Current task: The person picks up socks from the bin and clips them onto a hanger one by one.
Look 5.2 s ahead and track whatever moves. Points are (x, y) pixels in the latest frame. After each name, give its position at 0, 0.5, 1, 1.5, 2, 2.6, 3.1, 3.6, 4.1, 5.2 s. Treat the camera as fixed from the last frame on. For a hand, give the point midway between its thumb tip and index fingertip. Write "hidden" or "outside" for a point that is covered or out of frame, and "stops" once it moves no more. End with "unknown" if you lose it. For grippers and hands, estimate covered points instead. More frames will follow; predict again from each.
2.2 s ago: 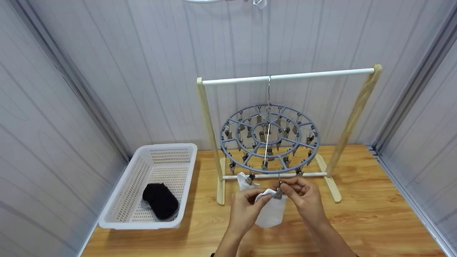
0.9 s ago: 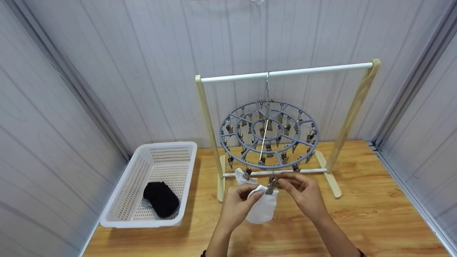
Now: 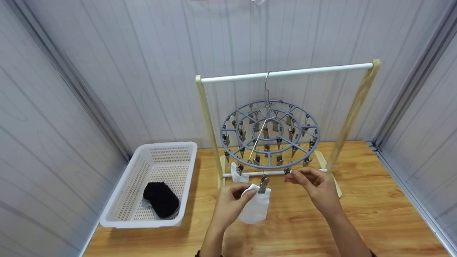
white sock: (256, 206) (254, 205) (254, 206) (254, 205) (257, 198) (260, 194) stops
left hand: (254, 188) (253, 188) (252, 188) (253, 189) (250, 190) (237, 186) (234, 184) (217, 183) (194, 174) (162, 186)
right hand: (290, 172) (296, 168) (287, 170) (282, 173) stops

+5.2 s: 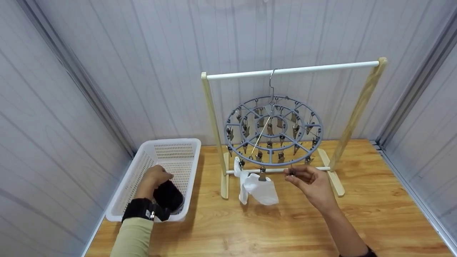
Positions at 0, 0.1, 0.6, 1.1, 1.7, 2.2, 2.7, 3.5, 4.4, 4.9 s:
black sock: (169, 196) (169, 196) (159, 191) (161, 191) (162, 188) (163, 188) (160, 184) (163, 181) (186, 175) (219, 187)
left hand: (166, 177) (165, 177) (164, 174) (160, 173) (158, 175) (156, 174) (158, 168) (163, 155) (192, 161) (217, 174)

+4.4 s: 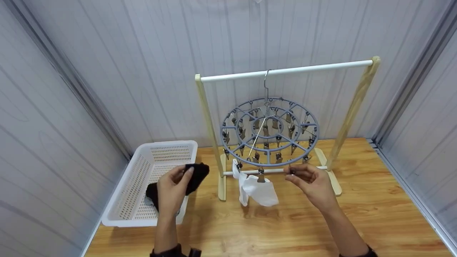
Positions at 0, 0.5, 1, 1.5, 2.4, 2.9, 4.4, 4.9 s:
black sock: (196, 176) (227, 190) (247, 194) (264, 196) (276, 200) stops
left hand: (190, 166) (216, 178) (239, 178) (258, 177) (276, 184) stops

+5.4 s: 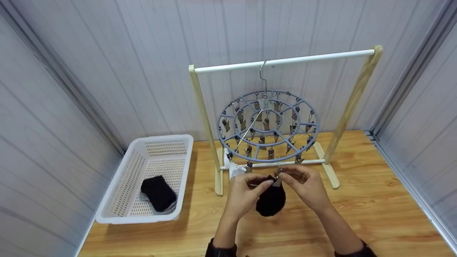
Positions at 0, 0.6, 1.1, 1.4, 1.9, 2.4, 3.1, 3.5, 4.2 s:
black sock: (271, 198) (264, 195) (261, 194) (259, 194) (255, 193) (257, 191) (260, 186) stops
left hand: (269, 178) (261, 177) (257, 178) (255, 177) (252, 176) (250, 177) (240, 174) (225, 171) (192, 168)
right hand: (277, 171) (290, 167) (299, 163) (296, 163) (286, 163) stops

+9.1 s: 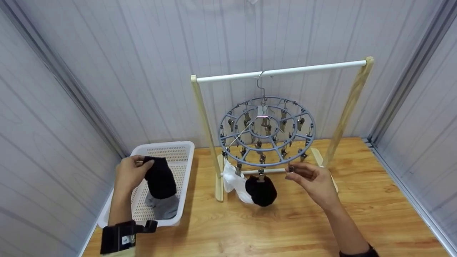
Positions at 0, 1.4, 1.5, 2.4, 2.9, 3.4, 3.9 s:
black sock: (161, 178) (209, 186) (215, 188) (229, 196) (243, 205) (261, 205) (261, 200)
left hand: (149, 159) (200, 171) (205, 174) (224, 181) (240, 188) (257, 190) (258, 186)
right hand: (287, 169) (288, 168) (288, 168) (286, 169) (281, 173) (277, 176) (275, 178)

